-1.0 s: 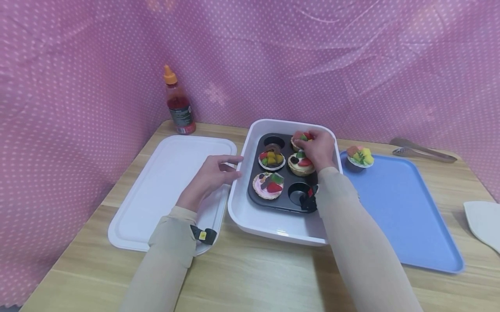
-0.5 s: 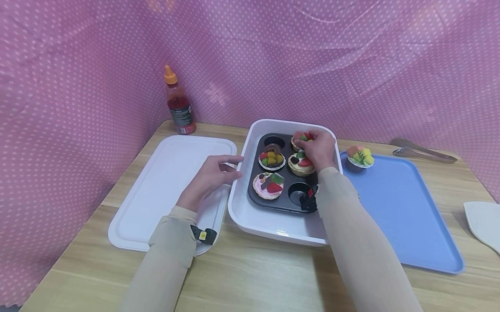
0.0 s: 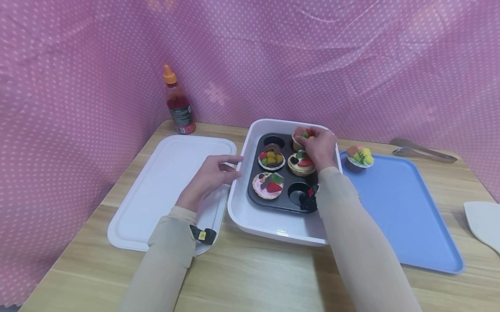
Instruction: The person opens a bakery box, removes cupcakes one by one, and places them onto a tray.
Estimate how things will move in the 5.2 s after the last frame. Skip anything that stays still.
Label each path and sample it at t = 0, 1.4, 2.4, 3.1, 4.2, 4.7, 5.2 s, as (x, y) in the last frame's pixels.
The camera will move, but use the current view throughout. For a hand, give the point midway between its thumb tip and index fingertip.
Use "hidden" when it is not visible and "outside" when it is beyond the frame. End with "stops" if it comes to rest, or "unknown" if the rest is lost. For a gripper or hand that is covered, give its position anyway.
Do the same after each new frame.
cream cupcake with red, green and yellow fruit: (303, 138) (319, 130) (327, 127) (375, 132) (405, 160) (401, 161) (400, 161)
right hand: (297, 133) (317, 121) (325, 118) (373, 122) (404, 150) (399, 153) (395, 155)

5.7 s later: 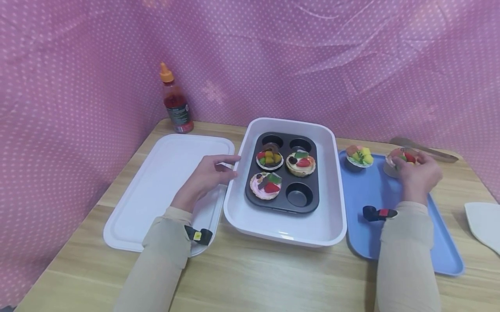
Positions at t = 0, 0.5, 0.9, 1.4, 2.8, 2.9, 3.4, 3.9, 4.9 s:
right hand: (402, 153) (414, 141) (394, 124) (365, 115) (291, 126) (288, 128) (269, 140) (263, 149) (261, 155)

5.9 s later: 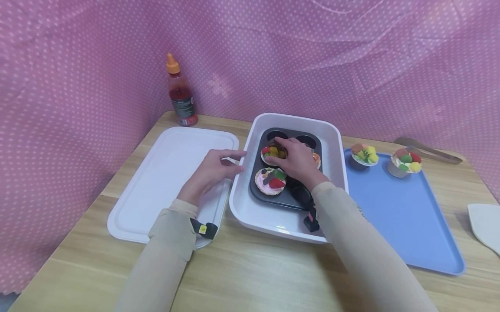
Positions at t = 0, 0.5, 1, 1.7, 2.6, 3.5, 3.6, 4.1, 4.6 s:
chocolate cupcake with mixed fruit: (274, 153) (274, 153) (274, 153) (274, 152) (275, 148) (278, 147) (278, 147) (284, 145) (290, 146)
right hand: (267, 150) (267, 149) (267, 148) (269, 147) (271, 142) (272, 140) (272, 140) (277, 137) (283, 138)

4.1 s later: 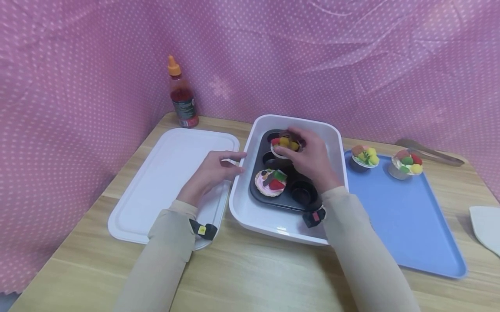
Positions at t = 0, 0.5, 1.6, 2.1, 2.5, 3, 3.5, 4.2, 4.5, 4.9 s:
chocolate cupcake with mixed fruit: (284, 146) (290, 147) (297, 149) (332, 145) (365, 141) (384, 149) (387, 162) (380, 178) (376, 181) (374, 186)
right hand: (277, 139) (283, 139) (290, 140) (328, 134) (363, 129) (386, 137) (389, 150) (377, 166) (370, 173) (366, 176)

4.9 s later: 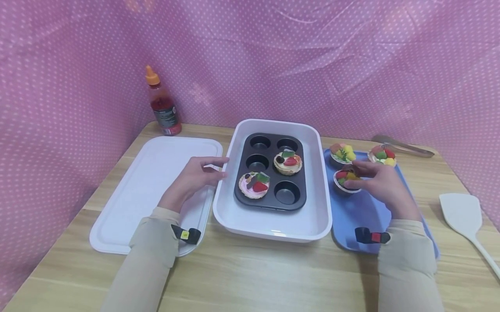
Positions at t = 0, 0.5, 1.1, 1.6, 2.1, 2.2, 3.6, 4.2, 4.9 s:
right hand: (342, 172) (342, 174) (342, 172) (348, 165) (336, 155) (329, 155) (287, 142) (287, 149) (280, 156)

